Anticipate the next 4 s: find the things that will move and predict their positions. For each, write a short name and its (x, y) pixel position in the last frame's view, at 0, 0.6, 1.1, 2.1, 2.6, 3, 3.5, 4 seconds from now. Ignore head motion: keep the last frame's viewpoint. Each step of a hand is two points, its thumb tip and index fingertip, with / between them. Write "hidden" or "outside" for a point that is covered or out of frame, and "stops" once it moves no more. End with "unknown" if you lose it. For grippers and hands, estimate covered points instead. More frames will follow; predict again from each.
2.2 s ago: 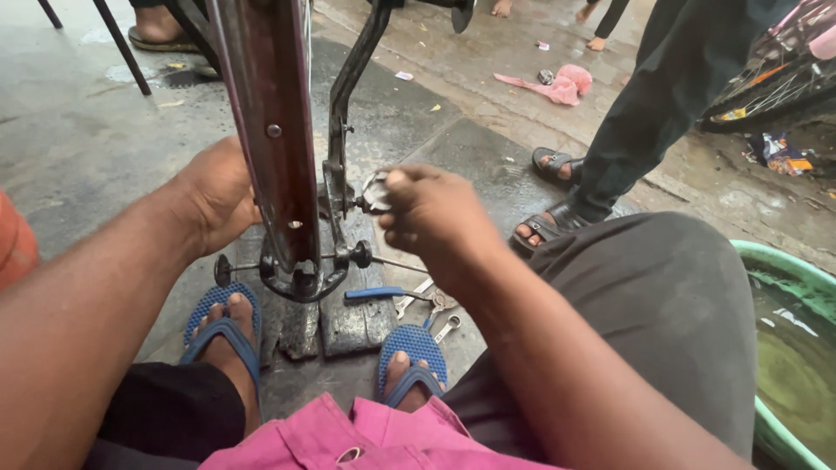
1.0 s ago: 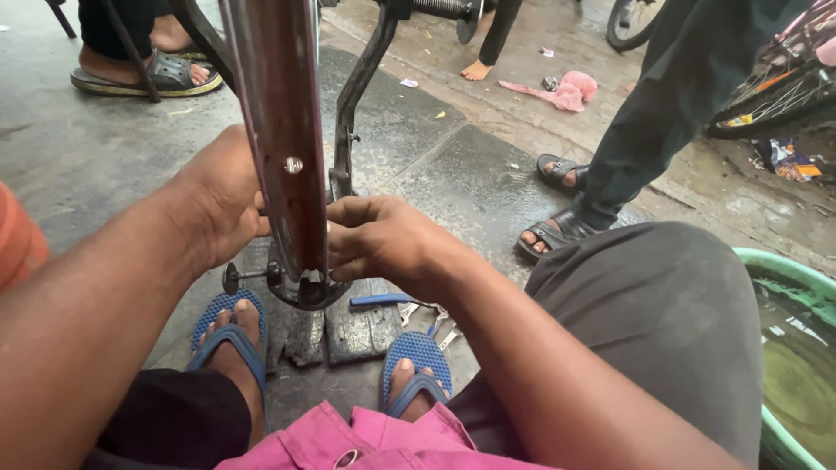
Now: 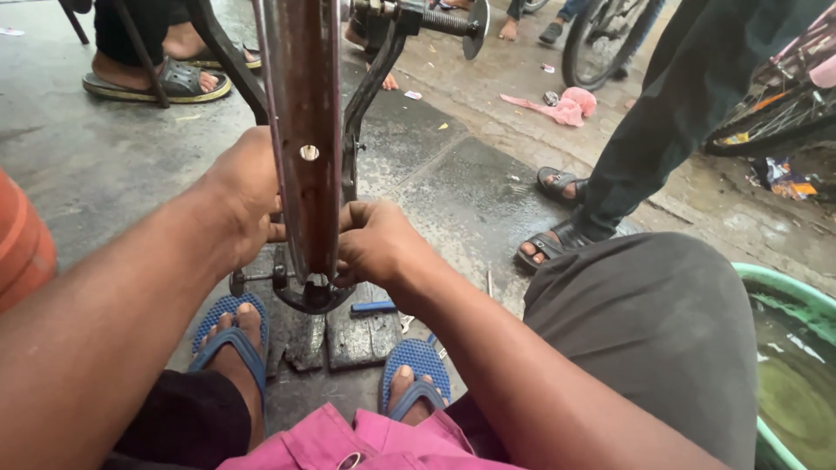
rusty bicycle wheel rim with spokes: (307, 141) (299, 146) (292, 157) (304, 152) (299, 152) (307, 151) (310, 146) (304, 153)
round metal spoke wrench: hidden (353, 222) hidden hidden (336, 238) hidden hidden hidden
left hand: (313, 132)/(328, 162) (312, 111)/(327, 146) (313, 85)/(328, 116) (315, 62)/(330, 121) (282, 19)/(299, 74) outside/(326, 44) (265, 149)/(282, 163) (306, 127)/(325, 135)
right hand: (316, 248)/(328, 244) (360, 226)/(355, 212) (321, 243)/(320, 237) (319, 247)/(314, 245) (338, 254)/(330, 229) (326, 250)/(318, 234) (330, 241)/(300, 221) (317, 247)/(320, 242)

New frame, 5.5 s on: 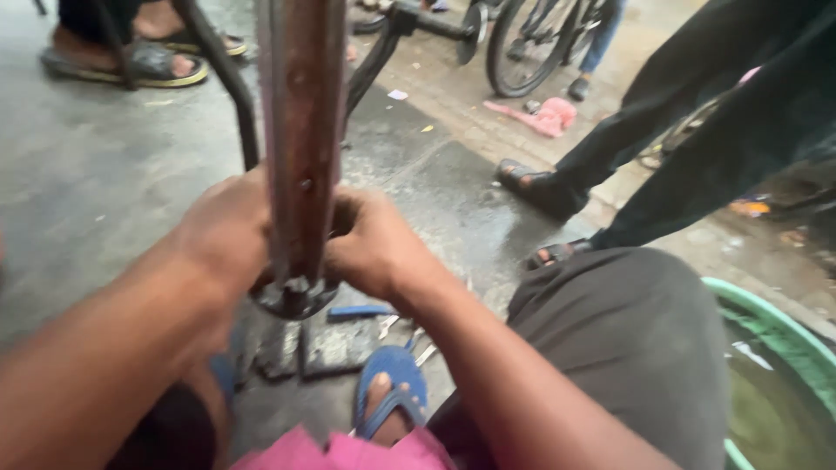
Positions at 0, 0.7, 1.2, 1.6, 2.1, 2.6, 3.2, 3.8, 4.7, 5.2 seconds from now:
rusty bicycle wheel rim with spokes: (303, 146) (300, 145) (319, 139) (320, 137) (317, 147) (311, 161) (283, 183) (259, 162) (275, 142) (291, 153)
round metal spoke wrench: hidden hidden hidden hidden hidden (246, 211) (274, 219) (305, 228) hidden hidden
left hand: (296, 148)/(328, 212) (317, 225)/(306, 228) (284, 228)/(294, 238) (283, 208)/(311, 232) (300, 242)/(288, 241) (246, 228)/(249, 208) (277, 248)/(299, 232) (253, 212)/(294, 217) (280, 221)/(281, 247) (308, 238)/(304, 235)
right hand: (284, 251)/(279, 226) (297, 237)/(288, 246) (315, 255)/(306, 250) (304, 241)/(286, 247) (309, 265)/(296, 263) (315, 273)/(320, 269) (313, 279)/(301, 264) (324, 289)/(301, 269) (309, 306)/(300, 277) (317, 280)/(306, 257)

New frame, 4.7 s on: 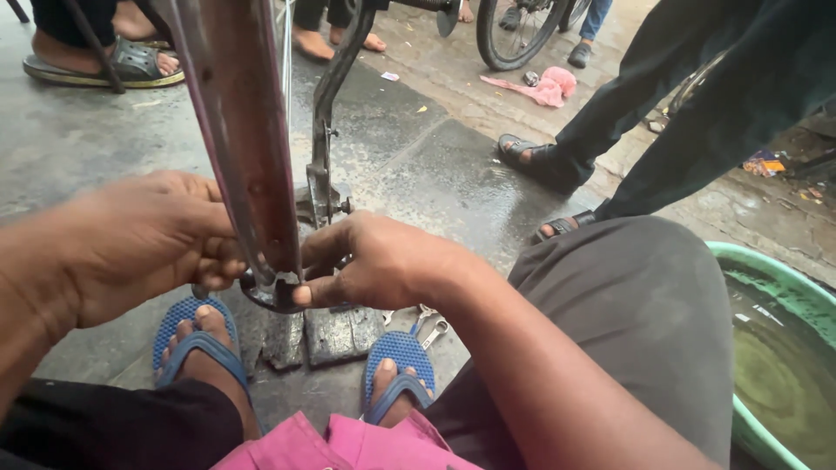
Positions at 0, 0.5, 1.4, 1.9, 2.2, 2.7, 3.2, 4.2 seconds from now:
rusty bicycle wheel rim with spokes: (248, 141) (265, 151) (270, 139) (275, 146) (291, 154) (256, 170) (265, 170) (263, 140)
round metal spoke wrench: hidden hidden hidden hidden (336, 179) (303, 226) hidden hidden
left hand: (262, 222)/(266, 248) (291, 237)/(288, 235) (288, 235)/(264, 256) (289, 250)/(284, 254) (296, 258)/(294, 256) (273, 197)/(279, 206) (298, 212)/(293, 204) (305, 235)/(308, 225)
right hand: (297, 307)/(288, 277) (304, 280)/(294, 256) (291, 264)/(280, 249) (274, 252)/(271, 232) (334, 187)/(337, 174) (309, 237)/(297, 215) (291, 245)/(286, 224) (280, 248)/(269, 244)

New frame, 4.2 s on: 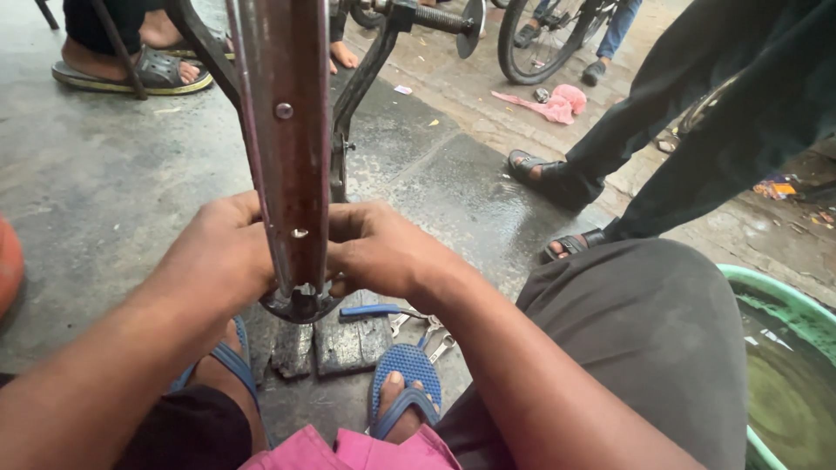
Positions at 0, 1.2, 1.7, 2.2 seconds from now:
left hand: (323, 240)/(326, 230) (228, 128)/(231, 137) unknown
right hand: (298, 252)/(286, 248) (301, 251)/(306, 232) (347, 219)/(342, 206) (365, 203)/(362, 191)

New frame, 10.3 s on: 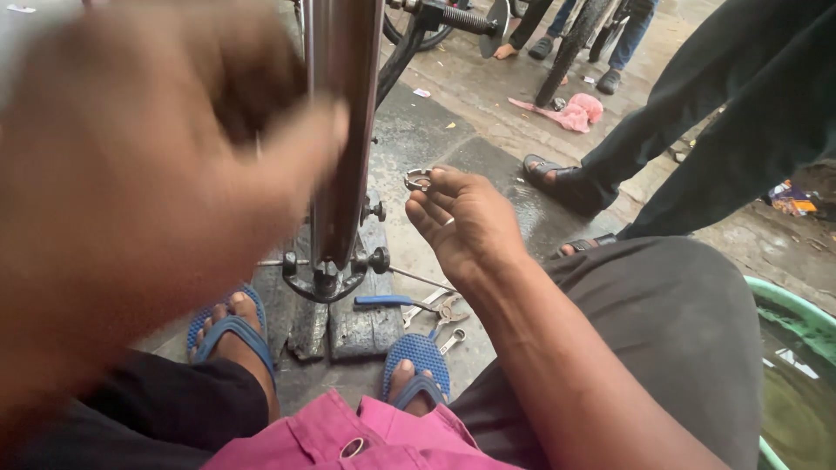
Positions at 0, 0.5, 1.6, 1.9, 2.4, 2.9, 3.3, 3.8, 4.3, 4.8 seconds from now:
rusty bicycle wheel rim with spokes: (345, 137) (353, 131) (359, 123) (356, 129) (325, 140) (325, 151) (315, 158) (329, 165) (338, 164) (325, 161)
round metal spoke wrench: (418, 180) (420, 182) (419, 183) (418, 183) (422, 179) (364, 223) hidden hidden hidden hidden
left hand: (339, 119)/(322, 105) (279, 224)/(257, 211) outside/(243, 3) (319, 15)/(331, 55) (331, 164)/(343, 176) (335, 157)/(347, 174) (340, 154)/(354, 178) (349, 213)/(345, 215) (352, 228)/(373, 222) (357, 226)/(351, 227)
right hand: (439, 174)/(435, 173) (440, 174)/(435, 173) (439, 175)/(435, 173) (438, 176)/(434, 174) (441, 174)/(438, 169) (376, 214)/(366, 211) (361, 214)/(350, 209) (353, 211)/(346, 211) (372, 219)/(363, 218) (349, 229)/(349, 237)

